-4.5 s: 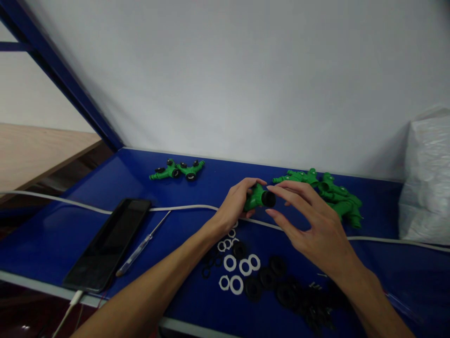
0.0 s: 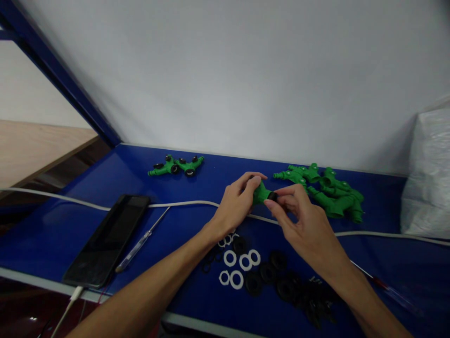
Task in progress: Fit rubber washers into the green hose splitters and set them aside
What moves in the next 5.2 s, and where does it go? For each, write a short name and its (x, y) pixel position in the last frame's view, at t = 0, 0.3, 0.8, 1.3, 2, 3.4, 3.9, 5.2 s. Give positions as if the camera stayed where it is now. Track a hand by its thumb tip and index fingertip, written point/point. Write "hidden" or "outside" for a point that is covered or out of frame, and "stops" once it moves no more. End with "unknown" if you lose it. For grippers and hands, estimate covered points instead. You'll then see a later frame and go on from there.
green hose splitter: (261, 192) (256, 193) (258, 191) (257, 191) (258, 192) (258, 192) (248, 183) (251, 186)
black threaded adapter ring: (272, 196) (269, 196) (269, 197) (269, 196) (269, 197) (270, 196) (259, 184) (263, 187)
left hand: (258, 177)/(268, 181) (255, 175)/(267, 181) (256, 176)/(267, 181) (256, 175)/(266, 181) (256, 175)/(266, 181) (258, 175)/(264, 176) (242, 166)/(254, 169) (247, 170)/(258, 173)
right hand: (267, 200)/(274, 198) (267, 204)/(266, 192) (265, 205)/(267, 192) (266, 204)/(266, 192) (266, 204)/(267, 195) (266, 202)/(271, 198) (246, 237)/(243, 233) (244, 242)/(242, 243)

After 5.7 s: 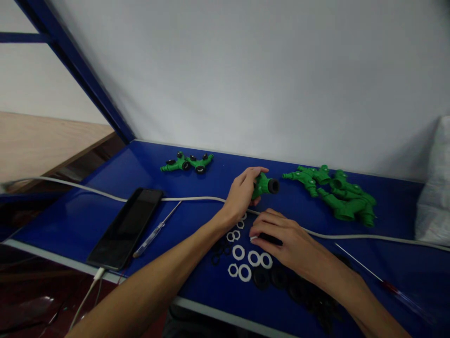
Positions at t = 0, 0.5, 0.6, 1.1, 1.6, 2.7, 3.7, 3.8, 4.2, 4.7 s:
green hose splitter: (262, 185) (266, 188) (266, 188) (269, 192) (269, 192) (270, 194) (273, 179) stops
black threaded adapter ring: (274, 187) (277, 192) (277, 193) (278, 197) (278, 198) (279, 200) (285, 189) (287, 189) stops
small white rubber washer: (253, 238) (285, 195) (284, 196) (282, 198) (281, 198) (281, 200) (286, 189) (287, 189) hidden hidden
left hand: (257, 168)/(268, 172) (265, 171)/(270, 170) (267, 172)/(270, 170) (272, 173)/(280, 179) (271, 174)/(280, 181) (270, 178)/(278, 183) (277, 177)/(274, 178) (280, 177)/(276, 178) (281, 180)/(279, 180) (281, 181)/(280, 179)
right hand: (252, 239)/(249, 241) (286, 193)/(287, 195) (287, 192)/(287, 194) (284, 193)/(286, 189) (282, 196)/(278, 193) (279, 199)/(281, 198) (287, 189)/(285, 183) (288, 189)/(284, 183) (286, 192)/(286, 189) (285, 192)/(286, 188)

